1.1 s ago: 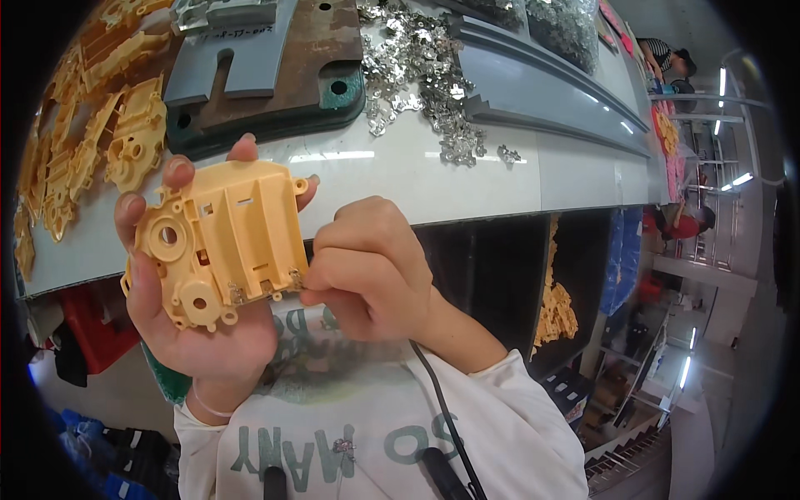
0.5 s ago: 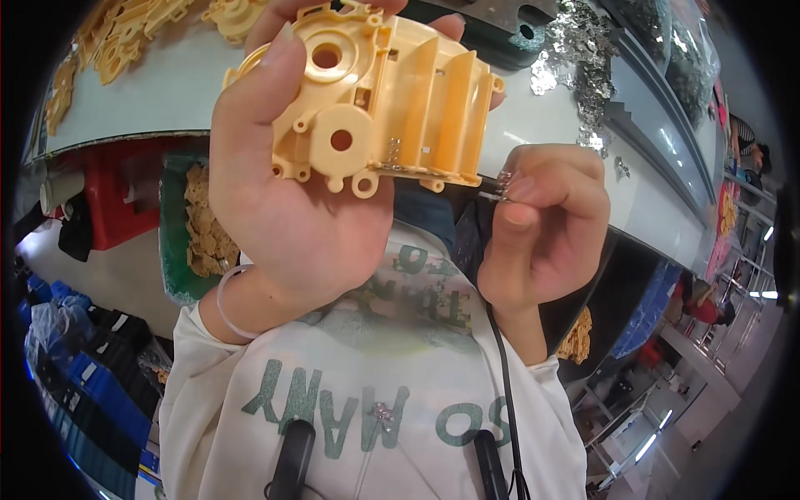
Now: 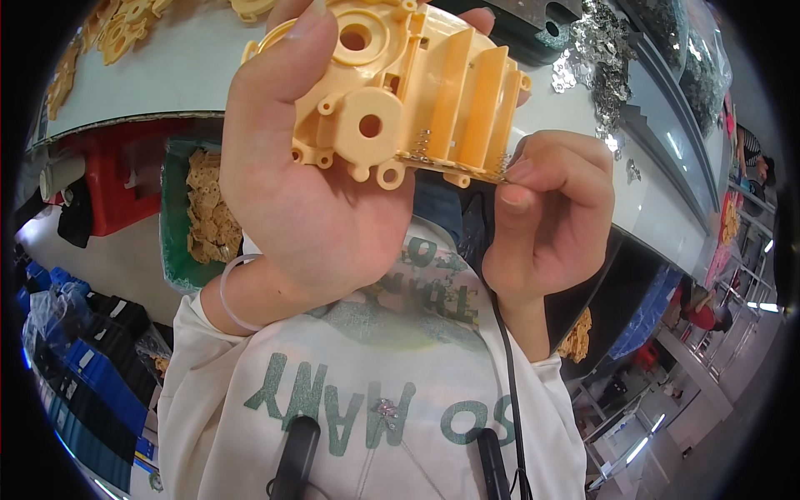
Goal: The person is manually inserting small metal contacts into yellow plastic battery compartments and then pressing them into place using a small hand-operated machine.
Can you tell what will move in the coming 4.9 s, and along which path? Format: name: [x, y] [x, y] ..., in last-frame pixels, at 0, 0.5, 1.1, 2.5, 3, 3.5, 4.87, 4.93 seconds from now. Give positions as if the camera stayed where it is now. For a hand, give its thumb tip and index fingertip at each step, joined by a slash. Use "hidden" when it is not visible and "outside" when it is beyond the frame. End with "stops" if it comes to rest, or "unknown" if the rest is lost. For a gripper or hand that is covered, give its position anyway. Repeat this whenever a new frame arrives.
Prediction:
yellow plastic battery compartment: [402, 94] [396, 99] [391, 108] outside outside hidden outside outside
small metal spring contact: [504, 171] [495, 174] [477, 177] hidden hidden hidden hidden hidden
left hand: [265, 4]/outside [242, 26]/outside [233, 50]/outside unknown
right hand: [474, 173]/[525, 164] [500, 172]/[522, 167] [491, 189]/[528, 173] [557, 96]/[614, 3] [571, 109]/outside [588, 148]/[637, 55] [591, 142]/[598, 102] [588, 143]/[595, 103]

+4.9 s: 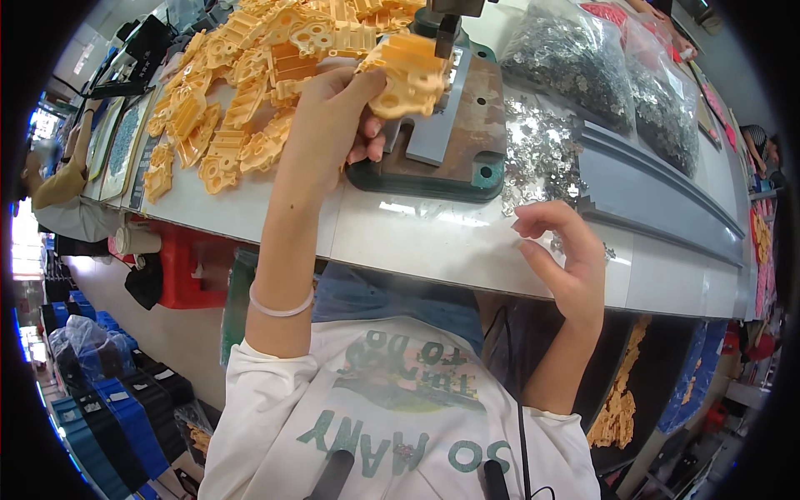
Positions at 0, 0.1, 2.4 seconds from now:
yellow plastic battery compartment: [402, 75] [401, 73] [421, 91]
left hand: [388, 71]/[389, 93] [389, 70]/[391, 94] [416, 91]/[394, 130]

